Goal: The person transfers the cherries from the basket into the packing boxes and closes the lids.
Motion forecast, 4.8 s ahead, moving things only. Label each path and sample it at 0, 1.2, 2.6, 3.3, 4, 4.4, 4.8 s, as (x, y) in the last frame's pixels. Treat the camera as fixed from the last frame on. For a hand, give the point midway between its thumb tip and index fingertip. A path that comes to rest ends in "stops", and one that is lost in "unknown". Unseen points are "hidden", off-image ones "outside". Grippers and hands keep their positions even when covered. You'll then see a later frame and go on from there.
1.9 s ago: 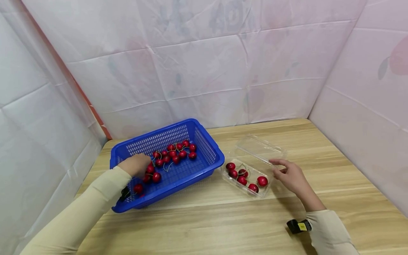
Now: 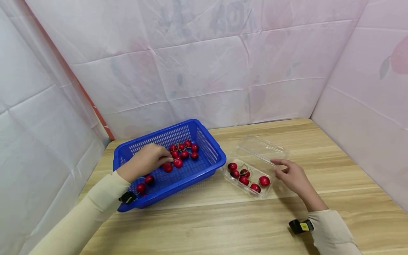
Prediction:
pair of red cherries: (173, 165) (214, 169) (253, 173) (257, 181) stops
left hand: (177, 163) (223, 166) (262, 168) (267, 174) (267, 178) stops

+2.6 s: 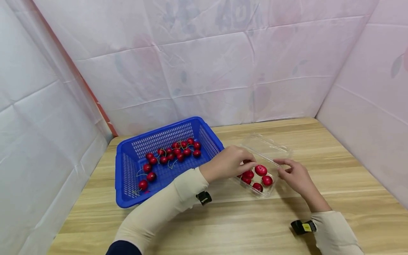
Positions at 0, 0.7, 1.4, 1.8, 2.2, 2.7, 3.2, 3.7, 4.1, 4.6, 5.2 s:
pair of red cherries: (256, 172) (260, 180) stops
left hand: (265, 168) (270, 174) (270, 177) (268, 177) (267, 177) (270, 174) (269, 175) (270, 176) (267, 183) (237, 174) (186, 141)

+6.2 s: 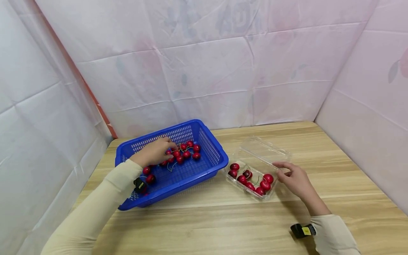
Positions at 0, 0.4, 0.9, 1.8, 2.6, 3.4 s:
pair of red cherries: (175, 159) (175, 159) (177, 160) (175, 165) (167, 162) (194, 159)
left hand: (180, 155) (184, 162) (185, 166) (182, 171) (176, 168) (207, 164)

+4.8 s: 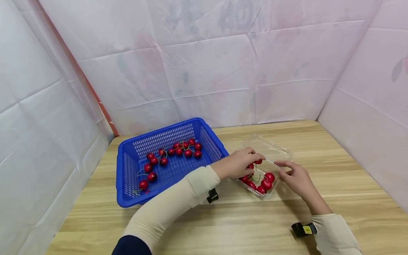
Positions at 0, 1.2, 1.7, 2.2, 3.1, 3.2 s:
pair of red cherries: (254, 164) (258, 177) stops
left hand: (268, 167) (266, 183) (264, 181) (265, 176) (255, 156) (251, 148)

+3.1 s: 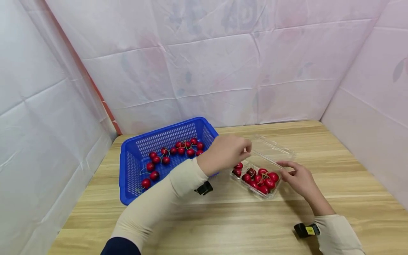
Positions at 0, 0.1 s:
left hand: (258, 155) (253, 148)

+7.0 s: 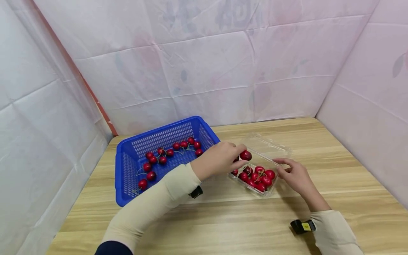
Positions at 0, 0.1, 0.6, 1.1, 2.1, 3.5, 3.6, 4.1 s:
pair of red cherries: (242, 157) (246, 156) (250, 159) (251, 163) hidden hidden hidden (241, 164)
left hand: (253, 159) (256, 160) (259, 163) (259, 166) (254, 168) (256, 171) (257, 171) (253, 154)

